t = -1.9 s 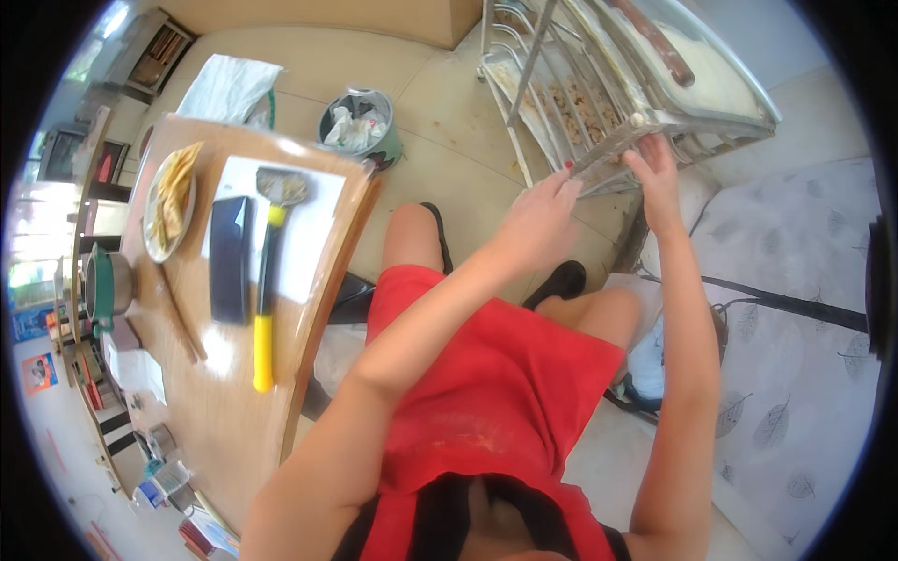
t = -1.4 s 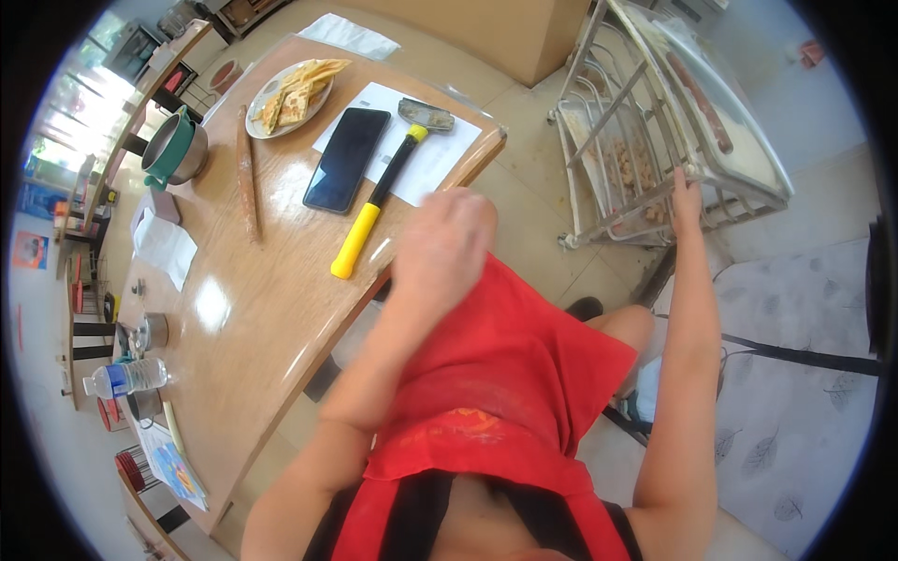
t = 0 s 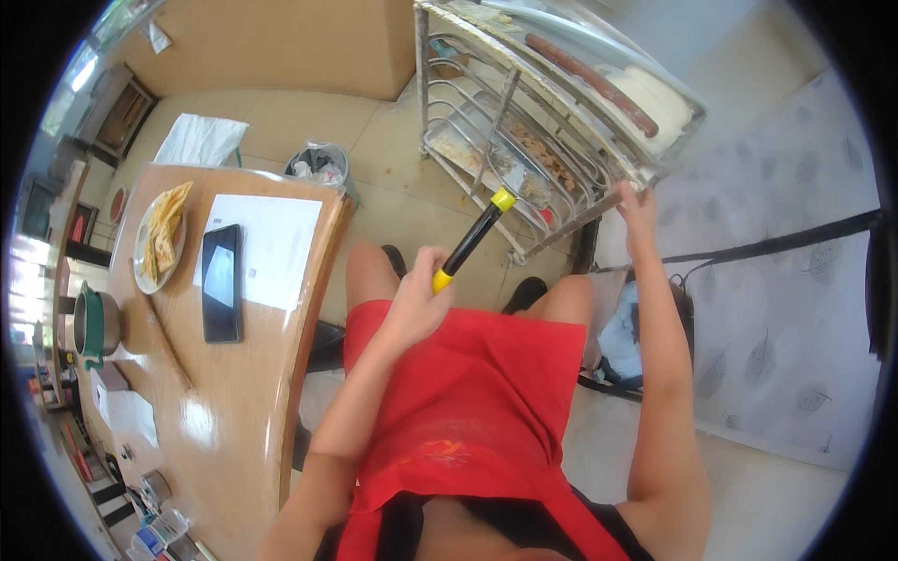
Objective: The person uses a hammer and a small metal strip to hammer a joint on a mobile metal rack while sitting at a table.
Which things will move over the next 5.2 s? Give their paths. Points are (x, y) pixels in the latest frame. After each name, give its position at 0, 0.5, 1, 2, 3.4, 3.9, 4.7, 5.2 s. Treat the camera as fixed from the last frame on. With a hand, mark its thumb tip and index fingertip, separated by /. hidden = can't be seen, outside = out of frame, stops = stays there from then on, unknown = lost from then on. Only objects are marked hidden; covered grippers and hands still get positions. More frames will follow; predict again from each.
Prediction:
hammer with yellow and black handle: (471, 241) (584, 251) (567, 233) (565, 230) (545, 160) (527, 122) (516, 122) (458, 55)
wheeled metal tray rack: (540, 123) (549, 125) (533, 128) (519, 125) (515, 123) (508, 119) (516, 111) (524, 103)
left hand: (451, 278)/(447, 257) (577, 278)/(571, 238) (575, 244)/(554, 199) (574, 232)/(551, 189) (546, 145)/(521, 118) (526, 110)/(501, 91) (517, 110)/(493, 90) (459, 39)/(437, 31)
right hand: (630, 181)/(625, 179) (633, 172)/(621, 165) (609, 178)/(598, 173) (616, 179)/(600, 178) (604, 180)/(605, 168) (607, 176)/(601, 175) (606, 186)/(610, 174) (606, 192)/(610, 182)

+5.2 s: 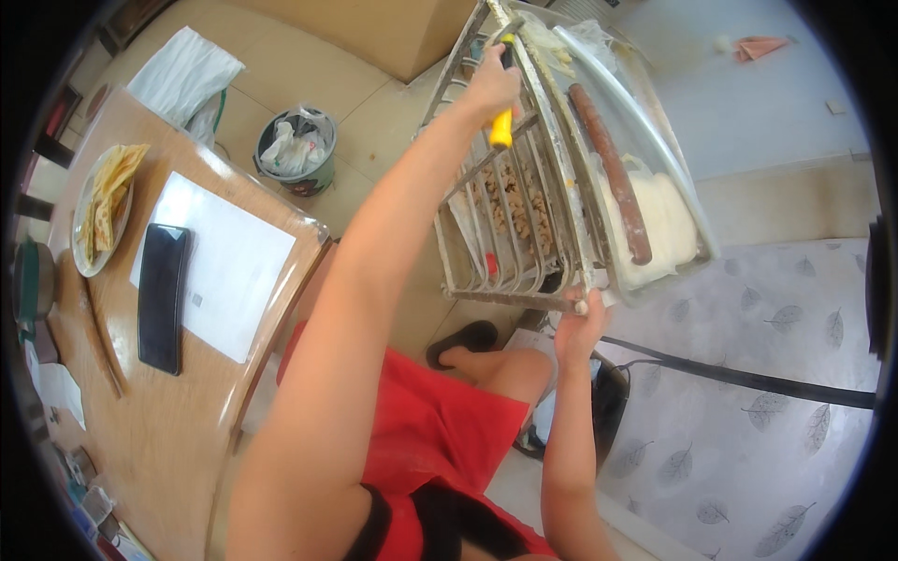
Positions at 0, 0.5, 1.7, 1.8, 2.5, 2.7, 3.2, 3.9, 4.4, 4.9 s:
hammer with yellow and black handle: (504, 81) (513, 192) (499, 44) (500, 37) (489, 65) (460, 56) (508, 151) (465, 32) (521, 163) (526, 132)
wheeled metal tray rack: (554, 175) (539, 160) (539, 150) (540, 150) (581, 163) (576, 164) (584, 177) (595, 180) (589, 180) (584, 168)
left hand: (517, 69)/(495, 45) (526, 181)/(515, 147) (510, 35)/(494, 17) (507, 27)/(492, 9) (503, 56)/(494, 50) (481, 50)/(471, 43) (532, 145)/(530, 113) (477, 27)/(476, 32) (539, 139)/(542, 148) (540, 101)/(549, 105)
right hand: (591, 292)/(597, 279) (619, 308)/(656, 301) (567, 222)/(588, 194) (565, 220)/(586, 193) (555, 220)/(579, 195) (544, 210)/(566, 186) (545, 203)/(560, 182) (544, 223)/(560, 191) (542, 211)/(572, 181) (543, 214)/(583, 179)

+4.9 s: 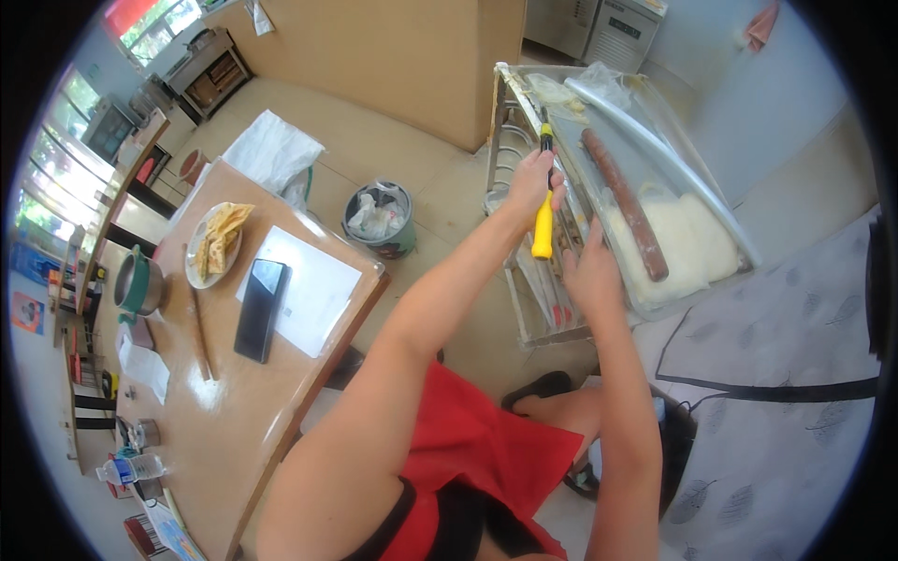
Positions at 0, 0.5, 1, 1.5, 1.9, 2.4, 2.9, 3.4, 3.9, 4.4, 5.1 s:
hammer with yellow and black handle: (544, 182) (530, 111) (500, 96) (509, 245) (533, 247) (566, 250) (580, 388) (592, 392) (573, 374) (540, 194) (561, 350)
wheeled metal tray rack: (596, 203) (589, 197) (605, 203) (611, 216) (610, 228) (606, 226) (612, 234) (616, 233) (626, 227) (624, 222) (619, 211)
left hand: (549, 153)/(559, 155) (527, 91)/(533, 97) (509, 78)/(517, 85) (525, 211)/(548, 216) (542, 221)/(553, 201) (542, 224)/(563, 208) (577, 348)/(594, 346) (599, 337)/(612, 331) (591, 302)/(600, 304) (554, 174)/(558, 173) (593, 292)/(594, 289)
right hand: (569, 251)/(599, 214) (570, 254)/(603, 217) (582, 238)/(602, 213) (565, 238)/(593, 209) (548, 244)/(575, 197) (567, 252)/(585, 217) (604, 340)/(630, 311) (600, 322)/(619, 321) (592, 313)/(610, 324) (581, 312)/(600, 319) (589, 313)/(611, 322)

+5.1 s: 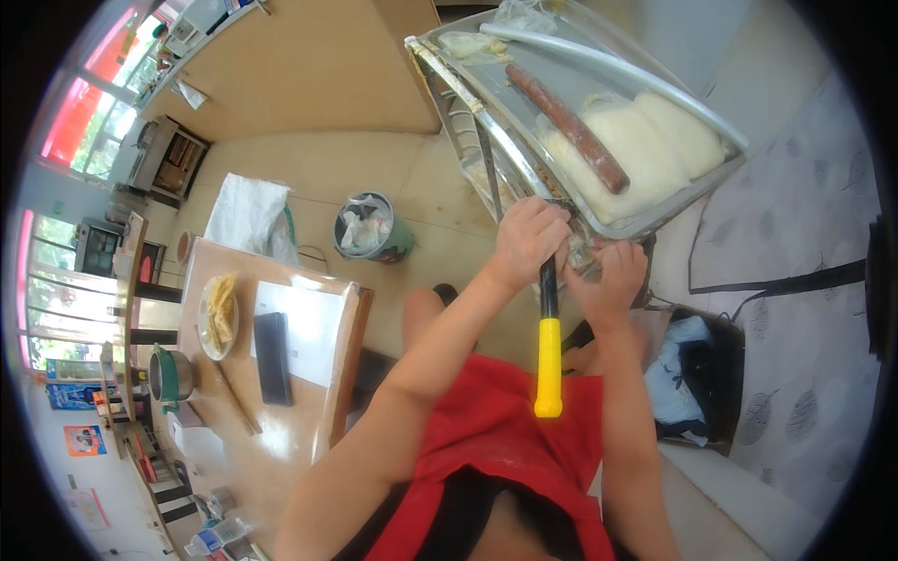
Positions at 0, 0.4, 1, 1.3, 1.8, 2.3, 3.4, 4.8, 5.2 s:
hammer with yellow and black handle: (549, 306) (531, 246) (476, 135) (458, 114) (415, 70) (403, 41) (390, 61) (363, 93) (399, 211)
wheeled metal tray rack: (561, 140) (541, 144) (543, 132) (538, 129) (537, 135) (544, 134) (548, 135) (550, 118) (561, 107)
left hand: (563, 234)/(561, 231) (522, 183)/(520, 181) (466, 101)/(465, 99) (447, 83)/(449, 84) (419, 55)/(416, 56) (407, 33)/(410, 38) (413, 49)/(415, 48) (393, 71)/(388, 69) (429, 164)/(424, 161)
right hand: (572, 256)/(596, 258) (547, 256)/(563, 223) (555, 226)/(565, 203) (553, 230)/(564, 207) (555, 240)/(562, 205) (557, 238)/(566, 208) (559, 253)/(571, 219) (613, 193)/(613, 167) (627, 130)/(640, 114)

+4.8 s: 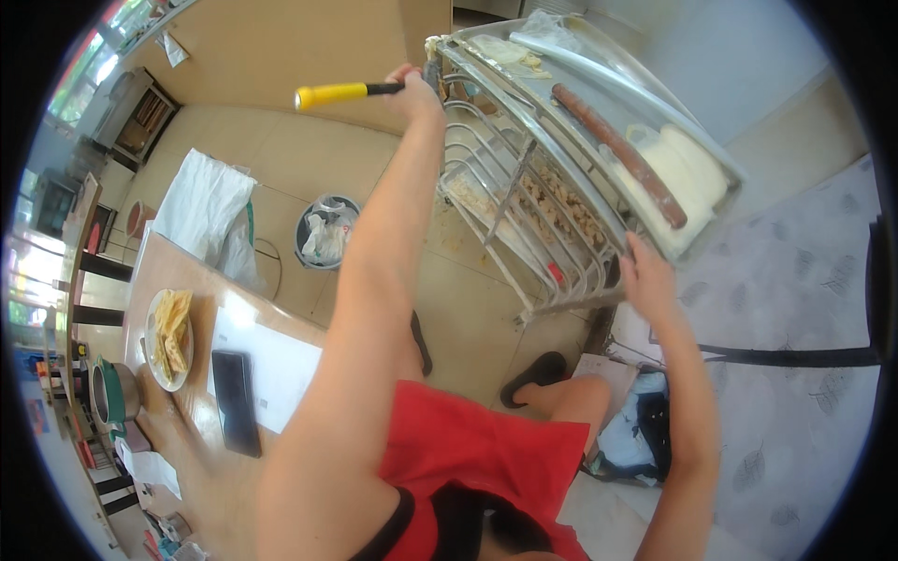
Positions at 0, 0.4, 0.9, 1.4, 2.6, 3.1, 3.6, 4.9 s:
hammer with yellow and black handle: (372, 90) (395, 243) (406, 319) (428, 313) (420, 337) (465, 278) (473, 243) (472, 250)
wheeled metal tray rack: (575, 168) (580, 153) (565, 158) (569, 166) (553, 162) (603, 170) (620, 174) (618, 173)
left hand: (412, 72)/(407, 69) (441, 196)/(434, 191) (443, 272)/(440, 269) (461, 270)/(458, 267) (444, 289)/(446, 286) (488, 204)/(485, 201) (501, 183)/(498, 182) (494, 185)/(494, 187)
right hand: (622, 261)/(628, 234) (642, 194)/(659, 180) (549, 92)/(567, 91) (615, 154)/(626, 150) (514, 138)/(521, 131) (518, 161)/(517, 143) (503, 166)/(510, 147) (506, 165)/(507, 146)

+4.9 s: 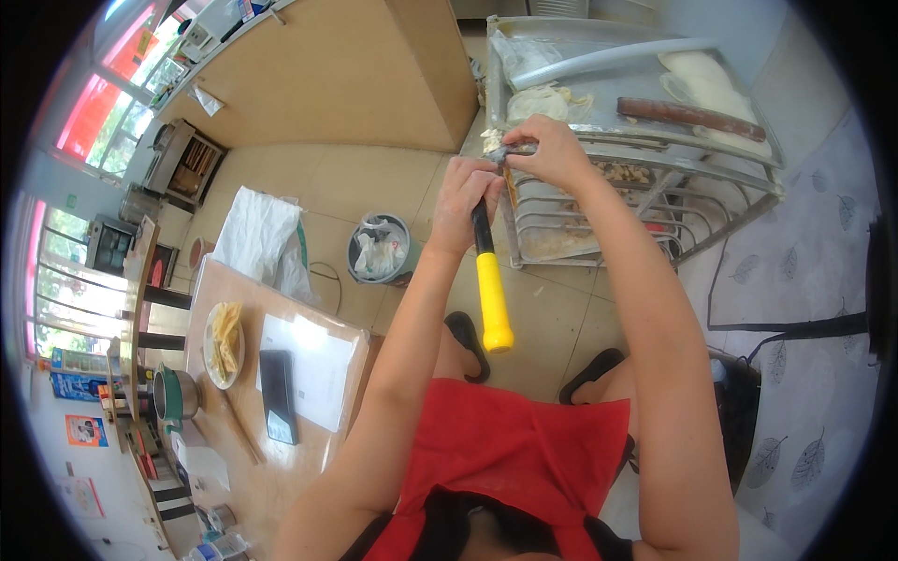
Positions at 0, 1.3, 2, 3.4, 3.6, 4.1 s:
hammer with yellow and black handle: (484, 244) (466, 203) (506, 249) (438, 197) (481, 239) (526, 248)
left hand: (496, 179)/(495, 181) (464, 161)/(463, 162) (500, 181)/(499, 182) (461, 157)/(458, 162) (494, 175)/(487, 179) (510, 181)/(503, 180)

